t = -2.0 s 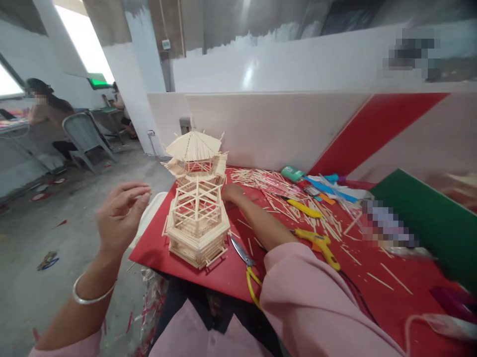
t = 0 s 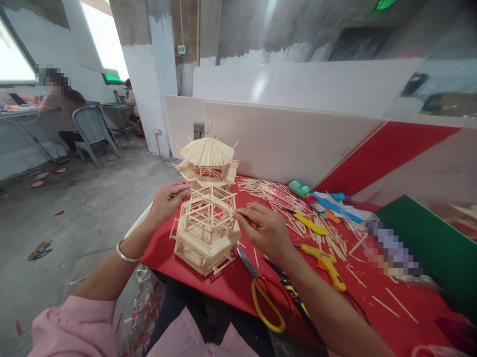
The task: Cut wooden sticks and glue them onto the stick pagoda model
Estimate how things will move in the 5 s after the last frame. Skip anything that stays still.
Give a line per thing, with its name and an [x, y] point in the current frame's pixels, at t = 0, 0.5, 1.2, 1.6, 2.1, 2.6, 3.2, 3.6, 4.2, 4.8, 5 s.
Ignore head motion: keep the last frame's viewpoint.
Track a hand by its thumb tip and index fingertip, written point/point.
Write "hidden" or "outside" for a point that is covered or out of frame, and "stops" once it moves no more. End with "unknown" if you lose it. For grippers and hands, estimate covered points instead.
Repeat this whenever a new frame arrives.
long wooden stick: [212, 200] [213, 201] [213, 201] [213, 200] [212, 266] [234, 269] [247, 265] [243, 234] [226, 238] [218, 199] [214, 199]
left hand: [188, 191]/[193, 191] [190, 193]/[192, 191] [194, 190]/[192, 193] [192, 189]/[191, 192] [175, 266]/[178, 261] [227, 270]/[231, 264] [220, 262]/[218, 257] [170, 233]/[170, 231] [175, 221]/[179, 211] [185, 213]/[187, 212] [182, 212]/[187, 210]
right hand: [237, 214]/[233, 213] [237, 214]/[233, 213] [237, 214]/[233, 212] [238, 213]/[234, 211] [248, 264]/[242, 265] [270, 276]/[265, 273] [282, 274]/[264, 266] [265, 246]/[260, 241] [253, 245]/[248, 243] [242, 188]/[241, 190] [235, 187]/[235, 187]

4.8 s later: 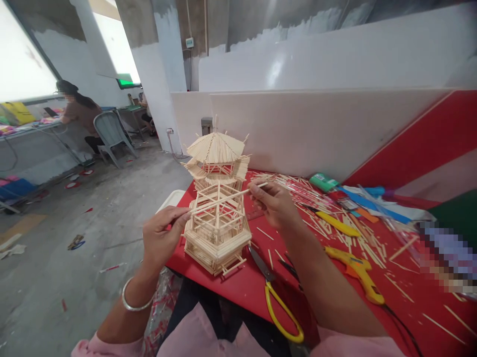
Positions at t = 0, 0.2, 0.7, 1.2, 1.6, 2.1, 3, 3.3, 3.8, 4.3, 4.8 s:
long wooden stick: [224, 198] [221, 198] [221, 200] [220, 201] [220, 201] [220, 200] [242, 219] [265, 261] [261, 262] [257, 258] [239, 261]
left hand: [189, 214]/[192, 213] [187, 212]/[192, 210] [190, 219]/[195, 212] [190, 215]/[193, 215] [189, 215]/[192, 215] [188, 215]/[191, 215] [203, 249]/[210, 250] [242, 278]/[252, 274] [237, 274]/[248, 270] [212, 264]/[217, 262] [189, 254]/[191, 267]
right hand: [250, 186]/[250, 188] [243, 185]/[245, 185] [244, 185]/[243, 183] [243, 185]/[242, 182] [245, 187]/[244, 183] [246, 189]/[245, 187] [277, 195]/[276, 191] [291, 244]/[288, 243] [269, 266]/[264, 255] [279, 254]/[273, 251] [264, 262]/[252, 261]

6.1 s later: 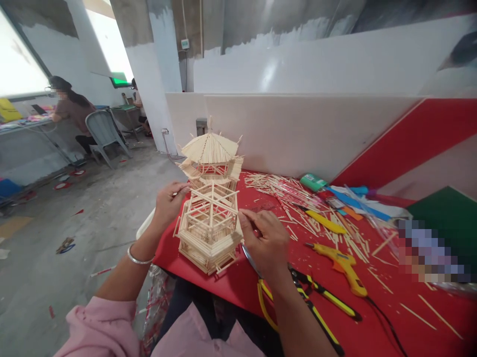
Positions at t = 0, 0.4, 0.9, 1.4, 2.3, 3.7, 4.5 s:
long wooden stick: [214, 200] [214, 200] [214, 198] [216, 201] [215, 202] [215, 204] [302, 303]
left hand: [187, 188]/[194, 188] [189, 191]/[196, 191] [189, 191]/[196, 191] [190, 191]/[196, 192] [190, 191]/[197, 193] [181, 191]/[187, 180] [283, 301]/[287, 313]
right hand: [242, 216]/[239, 213] [241, 216]/[237, 213] [240, 215]/[235, 213] [240, 217]/[236, 215] [241, 217]/[236, 214] [245, 222]/[239, 219] [317, 318]/[313, 294]

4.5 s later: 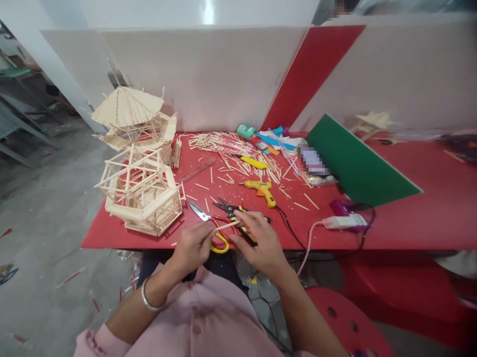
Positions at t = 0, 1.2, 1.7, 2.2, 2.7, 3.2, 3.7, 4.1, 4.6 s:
long wooden stick: [226, 226] [127, 150] [147, 154] [133, 159] [133, 164] stops
left hand: [212, 231]/[217, 238] [126, 164]/[128, 178] [133, 162]/[139, 169] [97, 181]/[102, 190] [101, 187]/[106, 188] stops
right hand: [235, 232]/[233, 217] [221, 230]/[216, 219] [171, 165]/[169, 145] [157, 141]/[163, 145] [158, 144]/[162, 148] [155, 145]/[160, 149] [156, 146]/[160, 148] [157, 147]/[160, 148] [161, 149]/[160, 148]

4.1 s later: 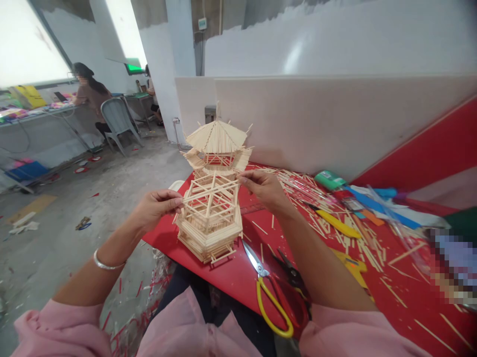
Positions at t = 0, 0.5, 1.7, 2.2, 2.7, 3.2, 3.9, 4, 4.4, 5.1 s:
long wooden stick: [212, 190] [212, 189] [251, 259] [269, 278] [258, 263] [269, 268] [272, 275] [274, 275] [277, 281] [270, 277]
scissors with yellow and red handles: [265, 281] [265, 281] [265, 281] [265, 281] [270, 284] [292, 323] [287, 319] [289, 321] [292, 324] [298, 333]
left hand: [185, 202]/[181, 200] [185, 202]/[182, 201] [239, 279]/[252, 266] [265, 282]/[266, 292] [255, 266]/[256, 280] [264, 271]/[262, 288] [267, 279]/[267, 291] [268, 280]/[267, 295] [271, 284]/[263, 302] [272, 282]/[261, 297]
right hand: [237, 179]/[236, 179] [239, 181]/[236, 179] [273, 257]/[253, 258] [289, 291]/[281, 273] [283, 306]/[279, 271] [274, 318]/[281, 283] [279, 314]/[268, 289] [283, 321]/[270, 294] [283, 320]/[272, 290] [286, 328]/[274, 298]

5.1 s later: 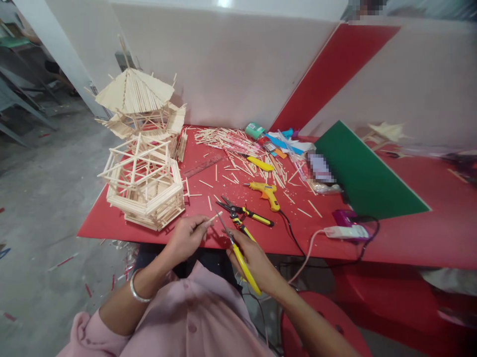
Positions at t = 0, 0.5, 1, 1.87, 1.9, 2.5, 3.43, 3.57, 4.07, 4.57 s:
long wooden stick: [212, 219] [205, 221] [204, 218] [200, 213] [201, 214] [207, 221] [212, 224] [214, 233] [109, 173] [86, 130]
scissors with yellow and red handles: [236, 248] [247, 236] [219, 184] [235, 236] [235, 235] [236, 231] [201, 188] stops
yellow hot glue gun: [267, 191] [267, 191] [267, 191] [267, 191] [267, 191] [267, 191] [267, 191] [267, 191] [266, 190] [238, 180]
left hand: [213, 221]/[207, 236] [212, 216]/[209, 229] [208, 219]/[208, 218] [200, 216]/[203, 220] [201, 216]/[204, 224] [210, 221]/[214, 224] [202, 231]/[205, 236] [203, 239]/[205, 246] [113, 205]/[117, 204] [92, 154]/[89, 154]
right hand: [229, 249]/[221, 233] [234, 236]/[224, 236] [216, 180]/[221, 178] [223, 243]/[223, 223] [222, 245]/[222, 224] [220, 229]/[225, 231] [220, 217]/[218, 218] [229, 221]/[223, 222] [269, 201]/[269, 201] unknown

